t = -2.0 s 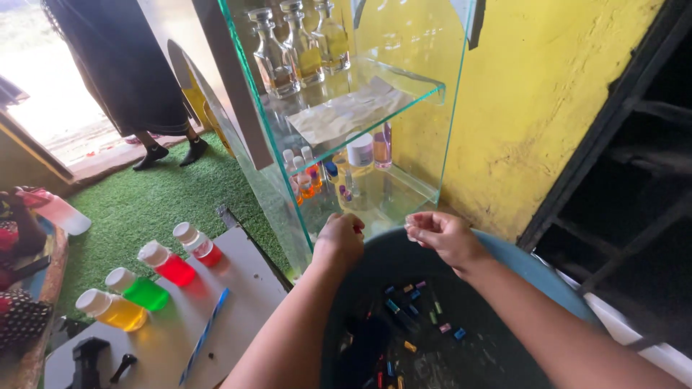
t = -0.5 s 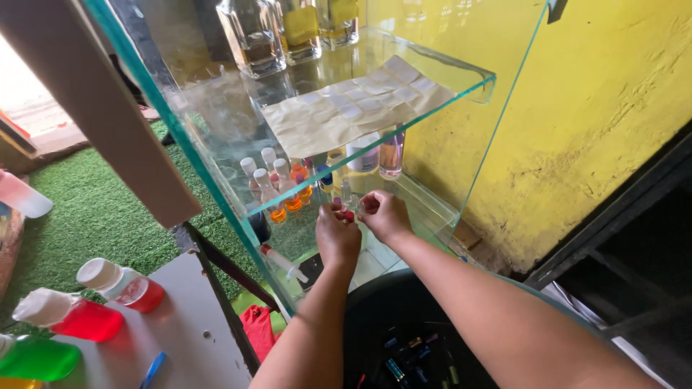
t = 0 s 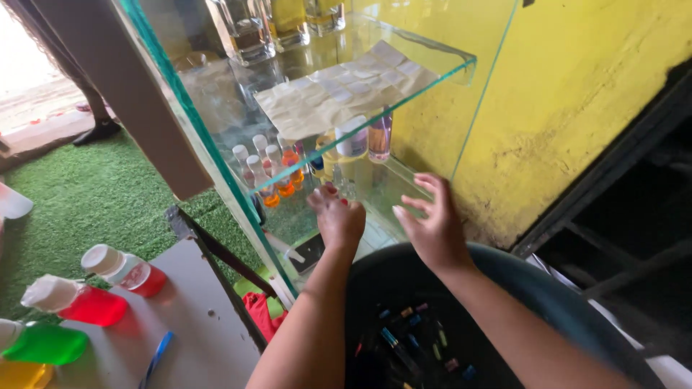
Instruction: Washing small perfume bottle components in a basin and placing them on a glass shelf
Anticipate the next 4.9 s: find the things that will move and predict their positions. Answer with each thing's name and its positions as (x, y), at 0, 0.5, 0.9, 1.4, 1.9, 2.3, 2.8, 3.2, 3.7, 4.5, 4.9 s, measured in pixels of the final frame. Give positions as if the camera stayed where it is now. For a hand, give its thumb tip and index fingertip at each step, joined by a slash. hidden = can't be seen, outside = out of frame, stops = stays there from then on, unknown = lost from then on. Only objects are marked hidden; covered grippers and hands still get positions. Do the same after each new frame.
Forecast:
blue scrubbing brush with black bristles: outside outside outside outside outside outside outside outside (510, 382) (508, 387) outside
red bottle cap: (344, 202) (344, 219) stops
left hand: (353, 212)/(336, 197) (419, 258)/(407, 238) outside outside (420, 381)/outside outside outside outside/(425, 380) outside (371, 384)/(408, 370) (376, 376)/(410, 369)
right hand: (399, 216)/(420, 184) outside/(476, 372) (538, 372)/(534, 380) (525, 369)/(508, 374) outside outside/(361, 385) outside (517, 374)/(517, 362) (522, 378)/(526, 348) outside/(525, 385) outside

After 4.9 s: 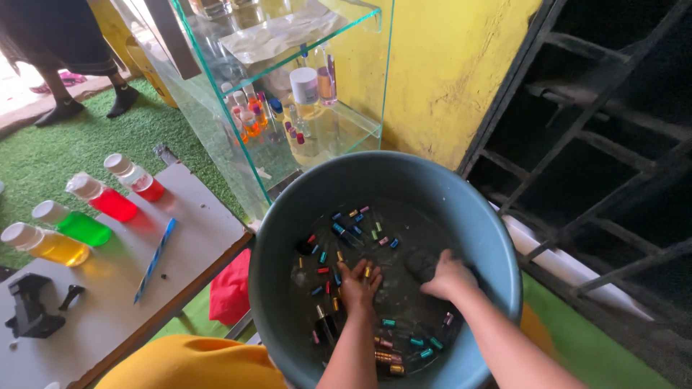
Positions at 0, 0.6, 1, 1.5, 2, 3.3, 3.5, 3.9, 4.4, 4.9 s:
blue scrubbing brush with black bristles: (428, 268) (426, 264) (436, 247) (396, 283) (392, 273) (383, 301) (399, 280) (431, 272) (385, 286) (384, 285)
left hand: (337, 260)/(364, 259) (342, 260)/(366, 259) (344, 259)/(366, 259) (376, 266)/(378, 258) (383, 257)/(391, 250) (374, 254)/(395, 251) (385, 252)/(399, 249) (375, 262)/(372, 258) (342, 258)/(384, 248) (336, 259)/(384, 242)
right hand: (416, 285)/(442, 256) (412, 286)/(437, 265) (431, 244)/(443, 246) (390, 270)/(393, 268) (384, 273)/(397, 248) (375, 288)/(388, 264) (391, 265)/(405, 244) (415, 283)/(436, 251) (393, 304)/(383, 260) (397, 305)/(380, 255)

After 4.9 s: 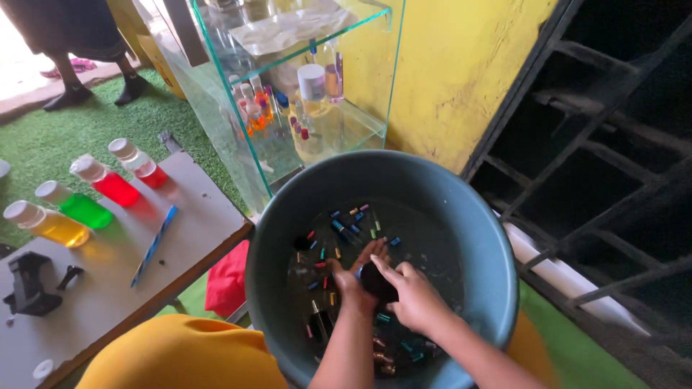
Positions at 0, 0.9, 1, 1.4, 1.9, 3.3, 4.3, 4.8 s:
blue scrubbing brush with black bristles: (378, 282) (384, 281) (384, 280) (392, 272) (422, 234) (379, 279) (400, 275) (400, 270)
left hand: (332, 255)/(380, 241) (345, 245)/(390, 240) (349, 245)/(393, 242) (360, 250)/(383, 247) (386, 274)/(385, 265) (375, 244)/(389, 249) (381, 256)/(385, 252) (376, 257)/(381, 247)
right hand: (390, 303)/(376, 252) (383, 306)/(388, 247) (385, 303)/(393, 248) (389, 294)/(403, 254) (416, 255)/(435, 217) (373, 263)/(385, 243) (392, 256)/(406, 238) (380, 259)/(405, 249)

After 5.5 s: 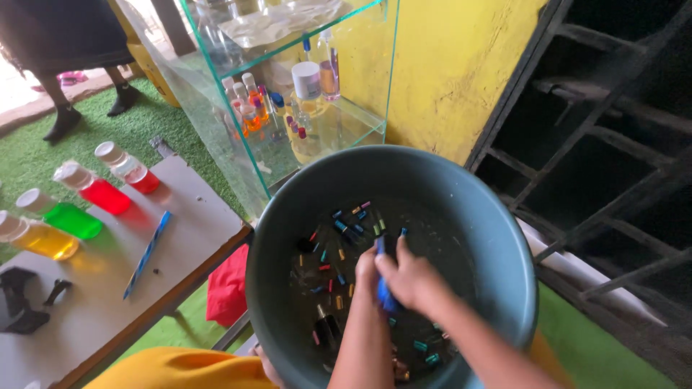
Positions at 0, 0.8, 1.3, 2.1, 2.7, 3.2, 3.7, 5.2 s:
blue scrubbing brush with black bristles: (384, 276) (408, 240) (399, 294) (399, 294) (417, 218) (383, 204) stops
gold bottle cap: hidden (396, 264) (387, 262) (374, 259) hidden hidden hidden (399, 231)
left hand: (388, 240)/(396, 247) (393, 236)/(407, 242) (370, 252)/(366, 240) (377, 245)/(381, 247) (373, 252)/(366, 250) (385, 257)/(396, 266) (422, 237)/(412, 228) (396, 220)/(396, 219)
right hand: (382, 251)/(406, 235) (402, 228)/(428, 217) (406, 269)/(414, 264) (404, 261)/(406, 267) (425, 248)/(435, 224) (400, 244)/(392, 247) (422, 216)/(417, 234) (414, 222)/(405, 252)

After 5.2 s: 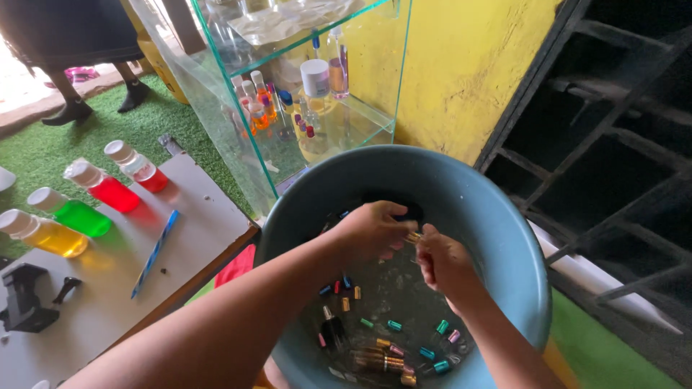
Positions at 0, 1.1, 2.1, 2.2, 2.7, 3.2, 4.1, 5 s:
small clear glass perfume bottle: (423, 243) (433, 250) (443, 263) (442, 263) (442, 262) (438, 262) (408, 267) (413, 264)
left hand: (410, 226)/(410, 224) (385, 257)/(369, 270) (364, 276)/(364, 282) (364, 279)/(366, 284) (361, 271)/(366, 281) (377, 276)/(372, 283) (352, 275)/(350, 278) (363, 289)/(352, 284)
right hand: (428, 227)/(419, 259) (428, 260)/(426, 244) (445, 273)/(440, 263) (444, 274)/(439, 264) (446, 273)/(440, 264) (444, 264)/(441, 263) (409, 273)/(413, 242) (422, 264)/(420, 243)

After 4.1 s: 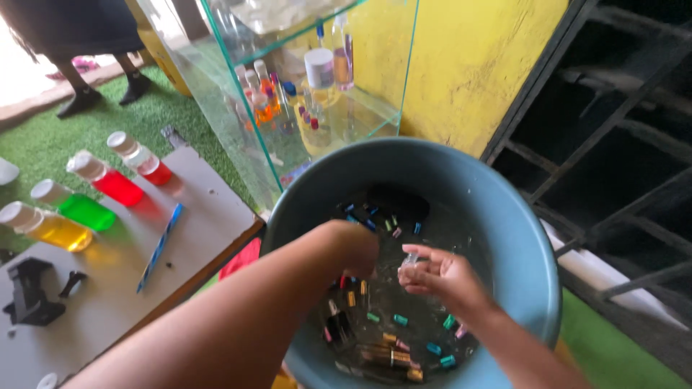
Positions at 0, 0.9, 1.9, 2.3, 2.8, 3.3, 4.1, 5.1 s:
small clear glass perfume bottle: (410, 263) (415, 259) (426, 263) (429, 253) (413, 274) (417, 268) (414, 278) (413, 280)
left hand: (353, 270)/(351, 273) (363, 284)/(352, 279) (339, 263)/(338, 264) (372, 287)/(360, 278) (358, 296)/(363, 280) (354, 299)/(362, 284) (357, 292)/(362, 279) (360, 292)/(363, 277)
right hand: (411, 268)/(415, 237) (424, 260)/(422, 238) (417, 272)/(413, 250) (421, 266)/(417, 244) (415, 270)/(410, 252) (409, 276)/(403, 257) (409, 281)/(406, 264) (412, 282)/(408, 263)

